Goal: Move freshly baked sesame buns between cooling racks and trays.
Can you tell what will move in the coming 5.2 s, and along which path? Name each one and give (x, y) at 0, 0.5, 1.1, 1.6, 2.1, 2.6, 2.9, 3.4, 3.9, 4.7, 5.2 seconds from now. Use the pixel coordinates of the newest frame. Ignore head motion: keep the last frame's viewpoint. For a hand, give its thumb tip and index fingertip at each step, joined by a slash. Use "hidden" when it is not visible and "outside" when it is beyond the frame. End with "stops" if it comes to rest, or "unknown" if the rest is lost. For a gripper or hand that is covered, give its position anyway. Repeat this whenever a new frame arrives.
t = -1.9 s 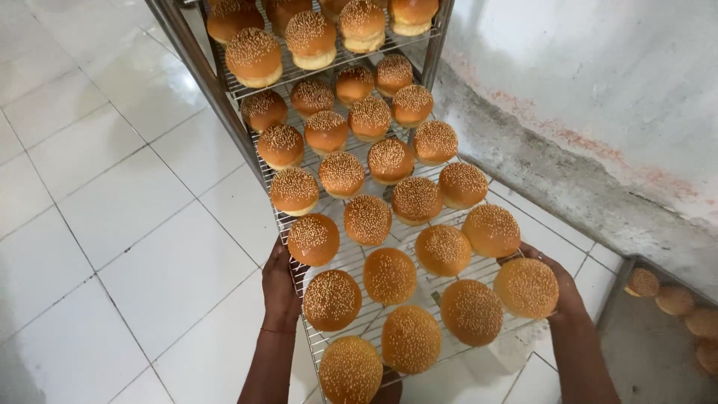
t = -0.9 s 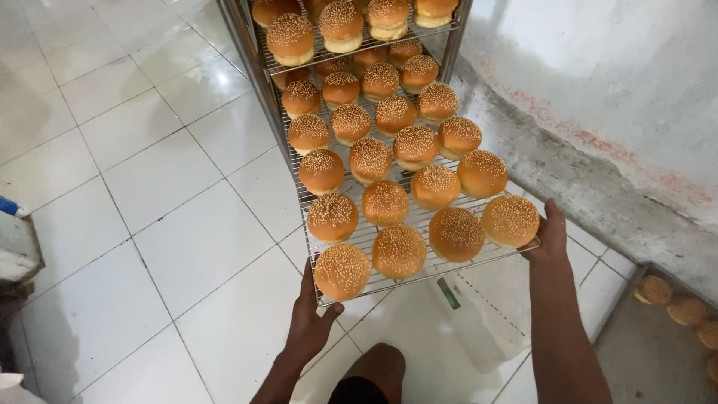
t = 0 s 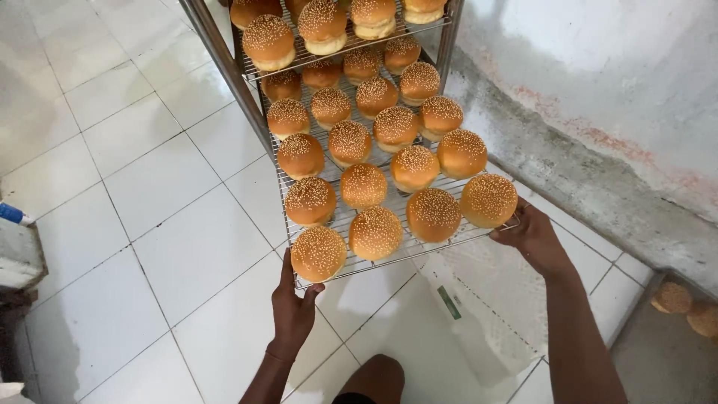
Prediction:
wire rack loaded with sesame buns: (368, 132) (360, 114) (351, 82) (343, 71) (336, 63) stops
left hand: (324, 282)/(288, 246) (313, 259)/(288, 231) (294, 203)/(282, 186) (289, 162)/(278, 153) (285, 136)/(270, 131) (275, 120)/(240, 114) (276, 119)/(251, 112) (270, 120)/(265, 123) (263, 118)/(259, 124) (249, 116)/(245, 118) (255, 116)/(254, 119)
right hand: (491, 234)/(496, 197) (492, 208)/(497, 191) (470, 154)/(479, 142) (450, 117)/(457, 106) (440, 94)/(448, 86) (433, 88)/(452, 56) (434, 77)/(440, 57) (452, 57)/(432, 57) (456, 60)/(436, 61) (456, 62)/(444, 67) (449, 65)/(443, 69)

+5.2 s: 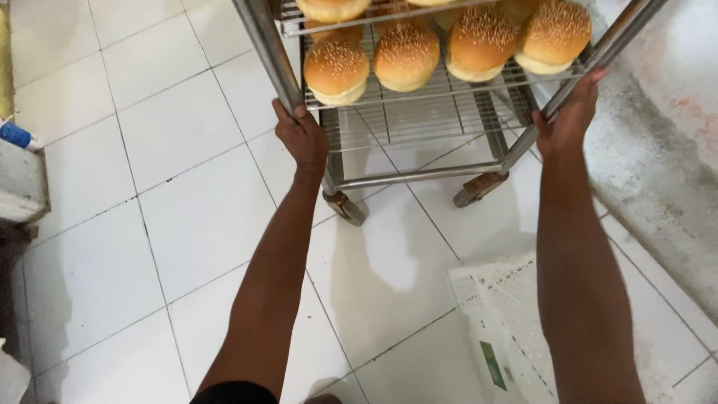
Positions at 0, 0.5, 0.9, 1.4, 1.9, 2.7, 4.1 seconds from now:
empty wire cooling rack: (413, 114) (413, 114) (418, 117) (415, 117) (420, 151) (430, 262) outside
left hand: (298, 101)/(295, 100) (306, 102)/(306, 106) (313, 150)/(295, 149) (343, 154)/(345, 150) (345, 202)/(346, 196) (333, 297)/(344, 280) (414, 368)/(413, 345)
right hand: (597, 74)/(575, 73) (444, 135)/(438, 129) (461, 136)/(469, 131) (471, 137)/(477, 136) (478, 192)/(474, 186) (491, 303)/(493, 279) outside

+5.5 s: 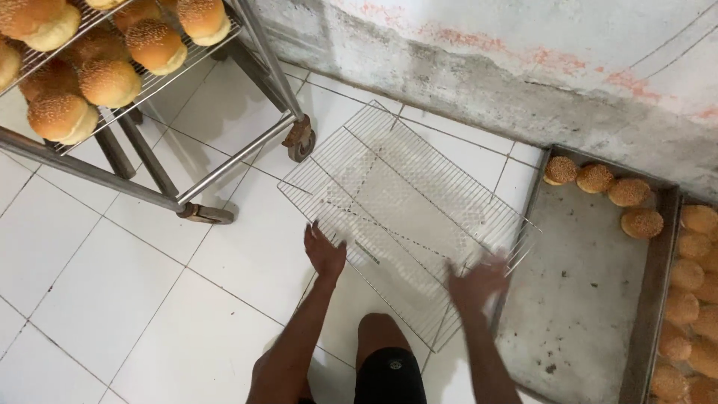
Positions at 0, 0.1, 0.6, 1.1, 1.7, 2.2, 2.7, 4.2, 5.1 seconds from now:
empty wire cooling rack: (404, 219) (402, 222) (395, 225) (393, 229) (390, 226) (392, 225) (388, 225) (399, 225) (394, 227)
white perforated plastic crate: (406, 213) (406, 213) (401, 219) (400, 218) (395, 220) stops
left hand: (345, 241)/(314, 221) (354, 227)/(327, 201) (365, 262)/(347, 213) (370, 272)/(347, 227) (371, 270)/(345, 227) (370, 267)/(345, 224) (368, 270)/(343, 227) (370, 269)/(345, 225) (377, 273)/(349, 233)
right hand: (449, 264)/(492, 261) (412, 260)/(454, 235) (403, 276)/(437, 240) (409, 280)/(437, 245) (409, 276)/(436, 239) (408, 275)/(435, 237) (405, 277)/(432, 241) (410, 272)/(439, 237) (412, 283)/(438, 241)

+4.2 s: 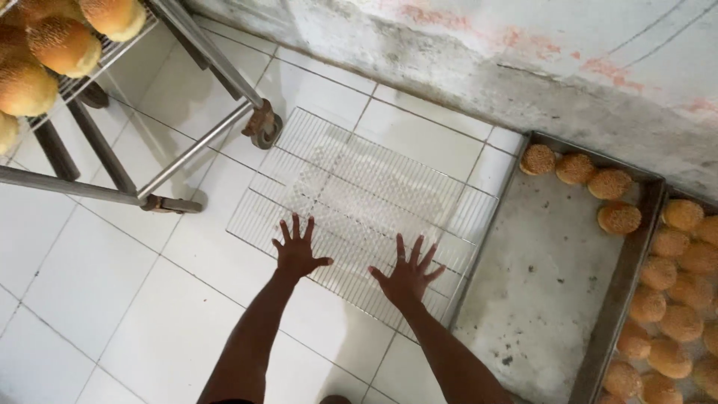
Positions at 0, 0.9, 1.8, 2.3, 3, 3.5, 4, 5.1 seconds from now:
empty wire cooling rack: (361, 219) (359, 221) (358, 219) (346, 206) (353, 228) stops
white perforated plastic crate: (365, 213) (359, 215) (358, 234) (356, 242) stops
left hand: (333, 262)/(309, 217) (340, 266)/(313, 225) (338, 265)/(310, 222) (337, 247)/(315, 217) (372, 349)/(359, 323) outside outside/(495, 390) (552, 299)/(545, 266)
right hand: (368, 269)/(400, 233) (372, 278)/(400, 236) (370, 279)/(402, 237) (379, 288)/(404, 258) (412, 362)/(432, 337) outside outside (557, 295)/(594, 290)

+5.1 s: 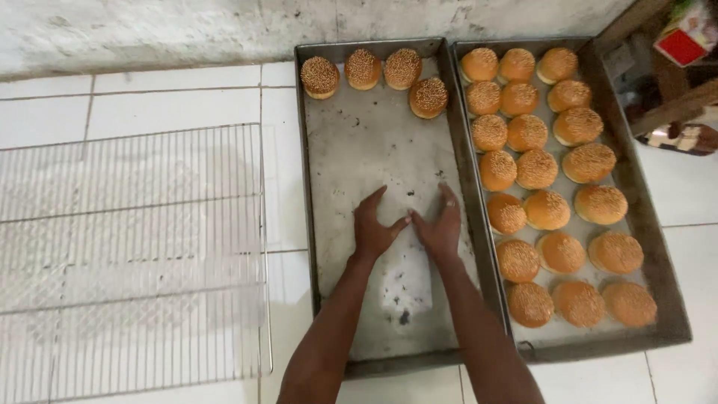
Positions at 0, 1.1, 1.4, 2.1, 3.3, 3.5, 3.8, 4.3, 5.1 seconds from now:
round sesame bun: (427, 98) (427, 98) (425, 115) (414, 122) outside outside outside outside (221, 181)
left hand: (409, 220)/(384, 187) (423, 134)/(404, 102) (421, 136)/(406, 105) (419, 144)/(398, 118) outside outside outside outside (244, 204)/(206, 177)
right hand: (410, 211)/(440, 184) (413, 120)/(446, 108) (413, 127)/(446, 115) (401, 136)/(433, 123) outside outside outside outside (225, 214)/(254, 173)

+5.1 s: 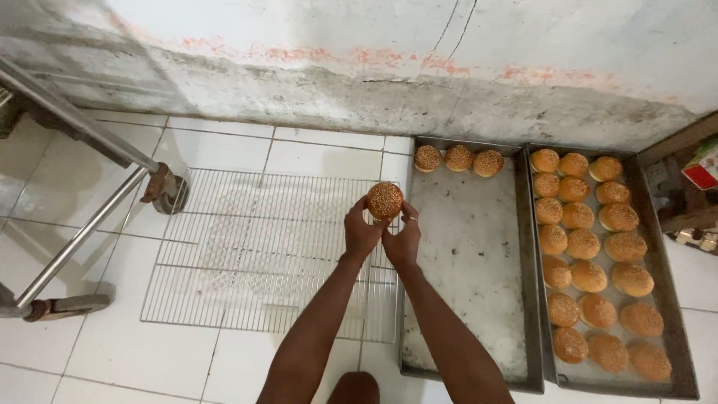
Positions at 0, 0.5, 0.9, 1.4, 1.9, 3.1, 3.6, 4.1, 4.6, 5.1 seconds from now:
round sesame bun: (385, 201) (375, 188) (375, 191) (378, 200) stops
round sesame bun: (487, 163) (487, 163) (487, 163) (487, 163) (487, 163) (487, 163) (487, 163) (487, 163) (476, 174) (477, 174)
left hand: (393, 217)/(372, 196) (381, 208)/(359, 189) (381, 211)/(358, 189) (388, 271)/(364, 243) (399, 374)/(382, 330) (459, 348)/(445, 307) (479, 254)/(461, 226) (480, 205)/(464, 181) (481, 189)/(465, 169) (481, 191)/(466, 170)
right hand: (378, 221)/(403, 200) (371, 212)/(390, 189) (371, 216)/(392, 191) (401, 278)/(436, 255) (422, 372)/(469, 351) (455, 345)/(497, 322) (465, 245)/(497, 232) (467, 199)/(496, 188) (499, 179)/(497, 169) (475, 180)/(497, 169)

